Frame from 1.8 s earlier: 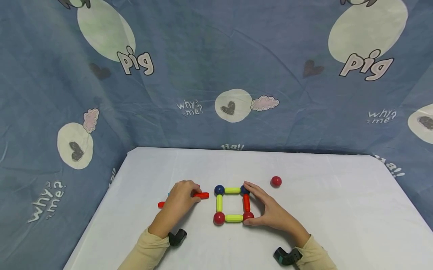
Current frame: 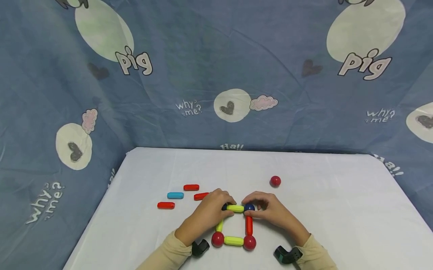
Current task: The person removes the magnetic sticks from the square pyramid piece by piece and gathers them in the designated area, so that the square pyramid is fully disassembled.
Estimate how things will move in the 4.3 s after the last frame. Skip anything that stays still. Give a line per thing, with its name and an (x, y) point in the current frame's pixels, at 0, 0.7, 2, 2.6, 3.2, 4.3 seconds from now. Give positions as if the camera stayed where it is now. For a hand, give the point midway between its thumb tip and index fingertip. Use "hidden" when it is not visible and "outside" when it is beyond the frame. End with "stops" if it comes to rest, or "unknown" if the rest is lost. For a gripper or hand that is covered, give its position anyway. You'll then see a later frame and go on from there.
yellow magnetic stick: (235, 208) (234, 208) (235, 208) (232, 210) (231, 210) (193, 206)
yellow magnetic stick: (220, 226) (219, 225) (235, 223) stops
red magnetic stick: (249, 226) (250, 228) (258, 238) stops
blue magnetic ball: (225, 206) (223, 206) (245, 212) stops
blue magnetic ball: (250, 208) (252, 211) (264, 225) stops
red magnetic ball: (250, 242) (249, 245) (251, 255) stops
left hand: (228, 209) (227, 209) (231, 209) (230, 212) (230, 212) (191, 207)

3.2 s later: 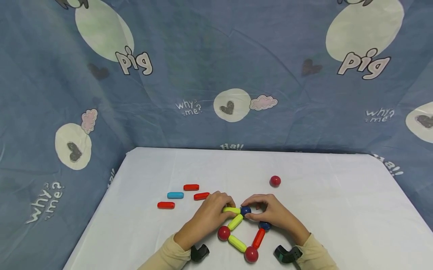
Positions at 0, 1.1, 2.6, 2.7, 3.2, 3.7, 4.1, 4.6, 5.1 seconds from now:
yellow magnetic stick: (231, 210) (193, 206) stops
yellow magnetic stick: (235, 222) (235, 222) (233, 217) (233, 216) (233, 212) stops
yellow magnetic stick: (237, 244) (237, 244) (226, 238) (223, 236) (218, 232) stops
red magnetic stick: (258, 238) (258, 238) (248, 244) (242, 248) (233, 249) (233, 248) stops
blue magnetic ball: (246, 211) (247, 210) (246, 212) (247, 211) (247, 211) (247, 211) (250, 208) (280, 182) (297, 182)
blue magnetic ball: (265, 226) (265, 226) (260, 235) (257, 243) (249, 249) stops
red magnetic ball: (223, 233) (223, 233) (219, 219) (219, 217) (222, 212) stops
red magnetic ball: (251, 254) (251, 254) (233, 254) (226, 253) (217, 248) stops
left hand: (230, 212) (191, 207) (222, 219) (221, 218) (226, 214) stops
right hand: (237, 210) (238, 209) (238, 210) (238, 211) (237, 211) (238, 211) (240, 209) (271, 181) (289, 178)

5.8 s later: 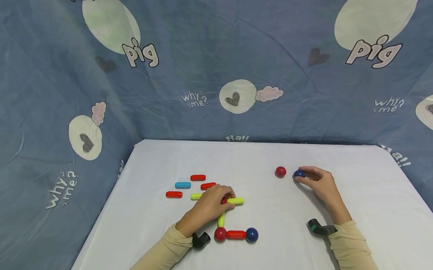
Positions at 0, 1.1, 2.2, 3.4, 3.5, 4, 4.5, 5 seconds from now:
yellow magnetic stick: (235, 201) (235, 198) (234, 206) (179, 206) stops
yellow magnetic stick: (221, 221) (224, 220) (239, 217) stops
red magnetic stick: (236, 235) (237, 236) (242, 241) stops
blue magnetic ball: (252, 235) (252, 240) (255, 255) stops
red magnetic ball: (225, 200) (227, 201) (248, 204) stops
red magnetic ball: (221, 234) (221, 232) (230, 230) stops
left hand: (229, 203) (231, 198) (233, 207) (178, 207) (177, 208) (177, 208) (216, 209) (236, 219)
right hand: (291, 172) (265, 177) (241, 204) stops

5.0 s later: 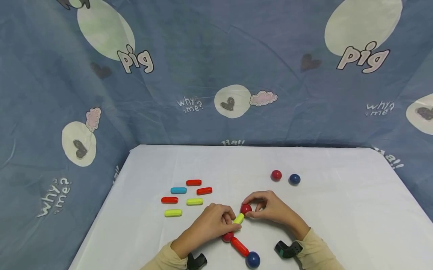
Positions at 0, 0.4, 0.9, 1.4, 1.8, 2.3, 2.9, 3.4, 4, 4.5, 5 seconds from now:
yellow magnetic stick: (238, 220) (238, 220) (237, 220) (237, 223) (237, 222) (237, 222) (235, 216) (232, 208) (226, 216) (226, 217) (206, 210)
red magnetic stick: (239, 247) (239, 247) (239, 247) (235, 249) (237, 248) (237, 248) (239, 239) (249, 227) stops
blue magnetic ball: (252, 259) (252, 259) (252, 259) (248, 263) (249, 261) (249, 261) (248, 255) (262, 237) (256, 245) stops
red magnetic ball: (246, 209) (246, 210) (246, 209) (256, 200) (280, 186) stops
red magnetic ball: (227, 236) (227, 236) (227, 236) (224, 239) (225, 238) (224, 238) (227, 222) (237, 217) (240, 214) stops
left hand: (232, 223) (230, 225) (230, 224) (229, 227) (229, 226) (229, 226) (231, 217) (227, 210) (224, 217) (225, 218) (205, 211)
right hand: (238, 209) (238, 209) (238, 209) (248, 201) (272, 186) (275, 184) (250, 195) (235, 211) stops

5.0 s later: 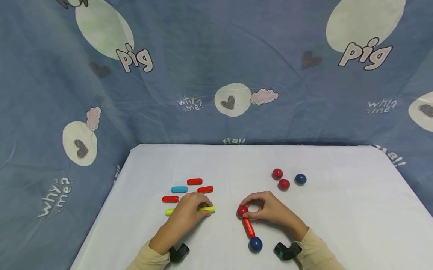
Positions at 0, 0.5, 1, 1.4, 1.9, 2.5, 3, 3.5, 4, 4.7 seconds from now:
red magnetic stick: (248, 228) (248, 228) (245, 229) (243, 228) (240, 227) (239, 229) (239, 228) (239, 220) (233, 215) (231, 218)
blue magnetic ball: (255, 245) (255, 244) (247, 246) (243, 246) (236, 245) (235, 247) (235, 246) (243, 236) (246, 219) (246, 218)
red magnetic ball: (242, 212) (242, 212) (243, 213) (243, 211) (243, 212) (261, 188) (272, 183) stops
left hand: (206, 210) (205, 209) (222, 211) (238, 227) (234, 227) (234, 228) (234, 227) (233, 219) stops
right hand: (235, 210) (236, 210) (235, 210) (235, 209) (236, 210) (254, 189) (264, 183) (253, 187) (239, 217) (238, 216)

